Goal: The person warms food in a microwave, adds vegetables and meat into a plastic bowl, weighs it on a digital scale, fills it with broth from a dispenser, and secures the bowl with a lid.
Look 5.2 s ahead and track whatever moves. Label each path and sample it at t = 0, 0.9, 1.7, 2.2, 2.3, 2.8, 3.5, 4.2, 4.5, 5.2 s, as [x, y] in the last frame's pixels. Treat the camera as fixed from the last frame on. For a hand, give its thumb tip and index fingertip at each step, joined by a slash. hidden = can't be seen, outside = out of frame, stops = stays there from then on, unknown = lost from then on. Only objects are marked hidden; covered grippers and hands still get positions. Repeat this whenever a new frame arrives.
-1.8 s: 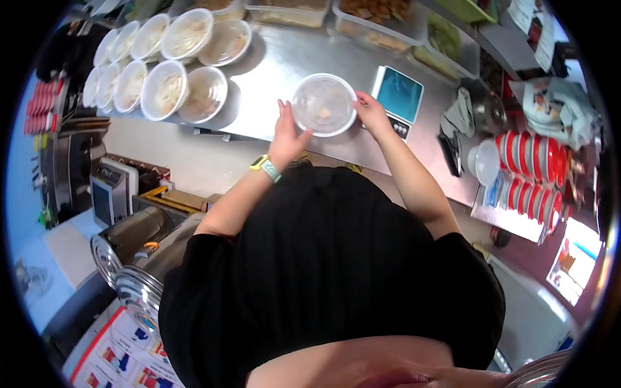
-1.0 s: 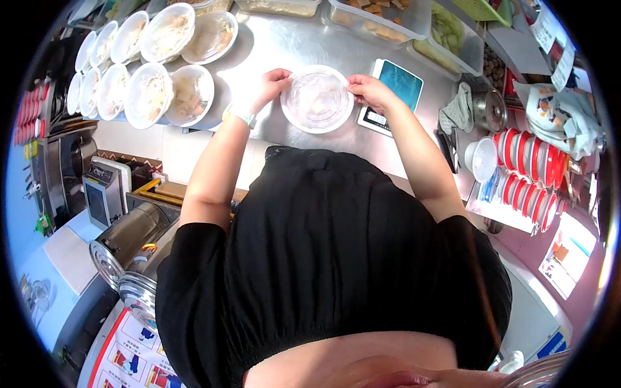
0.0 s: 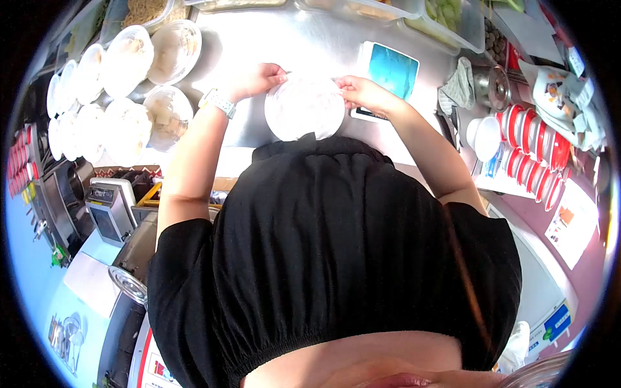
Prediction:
left hand: [287, 79]/[284, 83] [273, 92]/[270, 73] [313, 133]/[326, 127] [469, 209]/[502, 208] [479, 189]/[509, 180] [541, 242]/[571, 233] unknown
right hand: [336, 94]/[332, 92] [327, 76]/[319, 65] [370, 123]/[367, 120] [502, 184]/[488, 153] [524, 210]/[517, 175] unknown

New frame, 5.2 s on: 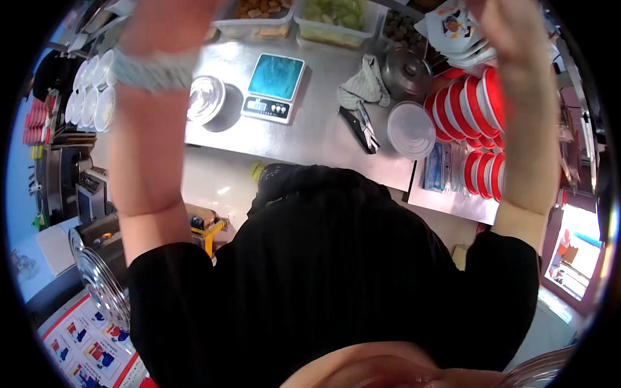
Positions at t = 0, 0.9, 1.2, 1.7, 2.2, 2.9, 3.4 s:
clear lidded plastic bowl with pale food: [204, 99] [204, 99] [204, 99] [204, 99] [204, 99] [204, 99] [213, 89]

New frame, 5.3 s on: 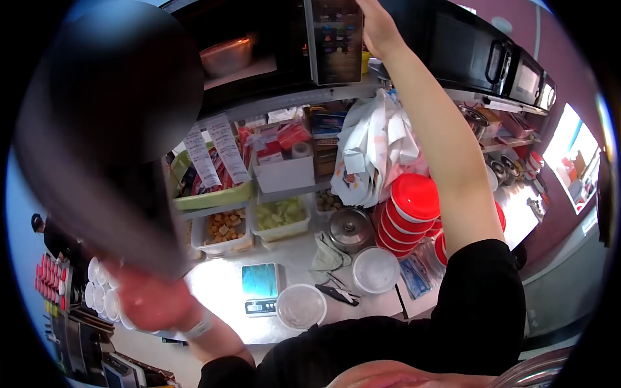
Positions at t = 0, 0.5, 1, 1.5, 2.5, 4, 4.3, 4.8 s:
clear lidded plastic bowl with dark food: [301, 307] [301, 307] [301, 307] [301, 307] [298, 307] [204, 316] stops
black microwave door: [107, 155] [210, 63] [206, 78] hidden hidden hidden hidden hidden
left hand: [131, 302]/[101, 240] [294, 84]/[287, 57] [291, 83]/[288, 59] [279, 232]/[280, 216] [296, 322]/[280, 292] [190, 328]/[191, 327] [193, 335]/[195, 335] [230, 329]/[237, 321]
right hand: outside outside [346, 76]/[358, 42] [347, 223]/[342, 209] [312, 306]/[312, 288] [256, 317]/[255, 320] [266, 305]/[266, 304] [299, 233]/[301, 221]

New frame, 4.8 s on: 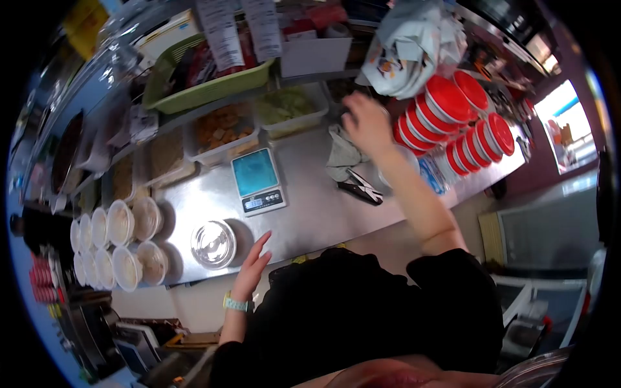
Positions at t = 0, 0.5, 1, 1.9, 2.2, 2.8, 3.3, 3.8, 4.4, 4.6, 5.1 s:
white printed plastic bag: hidden [378, 67] [371, 67] [386, 82] [338, 153] [335, 193] [329, 154] [390, 101] [382, 115] stops
left hand: [265, 250]/[269, 238] [293, 238]/[297, 228] [285, 248]/[291, 239] [303, 235]/[309, 228] [314, 239]/[291, 210] [304, 218]/[298, 204] [314, 195]/[312, 193] [346, 177]/[345, 159] [331, 192]/[331, 180] [339, 187]/[339, 177] [334, 200]/[335, 190]
right hand: [347, 117]/[349, 103] [384, 72]/[382, 58] [377, 79]/[376, 65] [370, 115]/[369, 116] [313, 203]/[309, 202] [343, 148]/[329, 158] [345, 170]/[344, 159] [399, 97]/[397, 92] [423, 102]/[420, 95] [437, 75]/[443, 65] [436, 77]/[436, 73]

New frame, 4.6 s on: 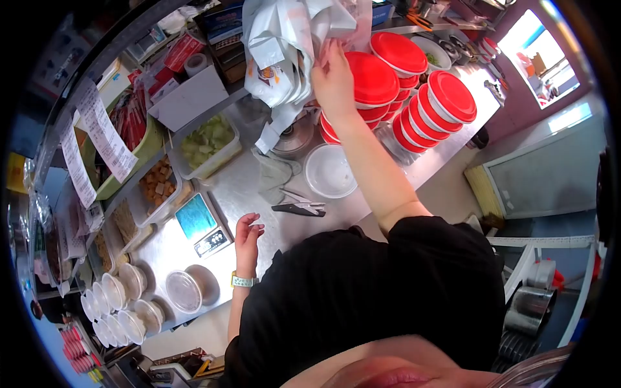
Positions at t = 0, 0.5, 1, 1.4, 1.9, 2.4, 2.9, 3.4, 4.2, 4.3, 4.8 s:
white printed plastic bag: hidden [320, 48] [252, 229] [240, 278] [224, 269] [230, 247] [246, 259] [250, 256] [252, 247] [250, 245] [244, 256]
left hand: [256, 227]/[254, 216] [252, 243]/[251, 233] [250, 257]/[234, 238] [233, 278]/[235, 264] [231, 263]/[231, 253] [205, 255]/[207, 250] [234, 242]/[232, 237] [246, 269]/[242, 266] [251, 268]/[253, 249] [247, 272]/[251, 247] [245, 268]/[248, 255]
right hand: [319, 62]/[327, 44] [321, 64]/[323, 57] [271, 253]/[273, 252] [246, 244]/[249, 250] [233, 272]/[236, 266] [278, 214]/[271, 213] [263, 249]/[259, 242] [269, 246]/[267, 239] [280, 238]/[264, 236] [278, 237]/[264, 232] [271, 238]/[256, 236]

